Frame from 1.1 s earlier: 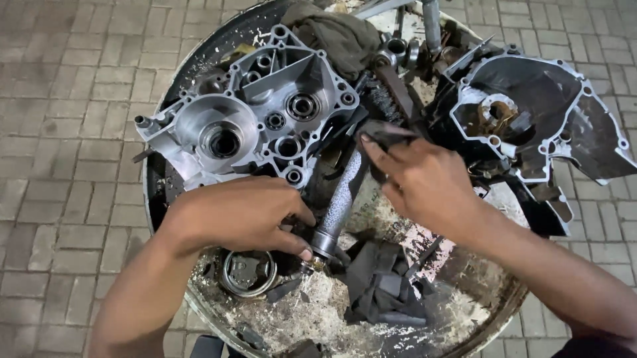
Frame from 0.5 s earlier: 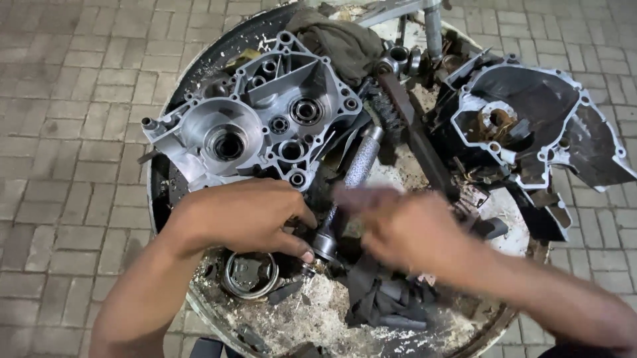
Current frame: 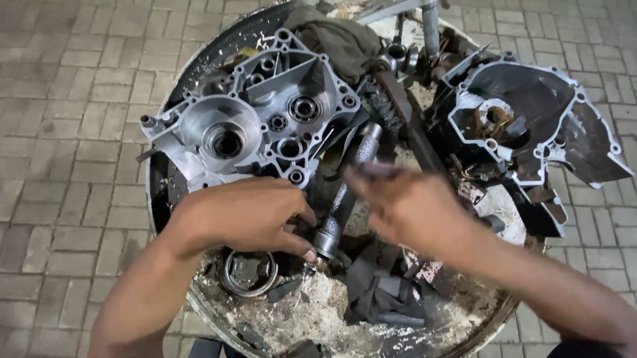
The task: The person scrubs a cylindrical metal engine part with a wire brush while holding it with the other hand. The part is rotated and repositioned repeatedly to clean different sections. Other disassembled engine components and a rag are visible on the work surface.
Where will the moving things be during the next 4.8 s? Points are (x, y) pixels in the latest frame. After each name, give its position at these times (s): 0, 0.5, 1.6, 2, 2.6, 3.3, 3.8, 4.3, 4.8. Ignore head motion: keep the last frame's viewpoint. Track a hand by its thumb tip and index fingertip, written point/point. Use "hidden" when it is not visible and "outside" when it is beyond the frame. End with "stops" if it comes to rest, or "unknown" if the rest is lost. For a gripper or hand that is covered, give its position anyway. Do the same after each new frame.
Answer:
dark reddish sandpaper piece: (372, 174) (356, 220) (388, 174) (389, 183) (362, 174) (352, 188) (336, 222) (360, 180) (347, 213)
left hand: (310, 259)/(300, 245) (309, 257)/(292, 247) (311, 254)/(298, 240) (312, 249)/(305, 230) (312, 253)/(303, 234) (314, 260)/(296, 247) (308, 258)/(291, 247) (309, 263)/(298, 247) (306, 261)/(310, 247)
right hand: (360, 254)/(340, 242) (354, 245)/(341, 231) (390, 181)/(403, 176) (382, 195)/(380, 186) (368, 188)/(356, 186) (353, 211)/(346, 205) (349, 230)/(340, 231) (364, 202)/(354, 196) (358, 211)/(352, 231)

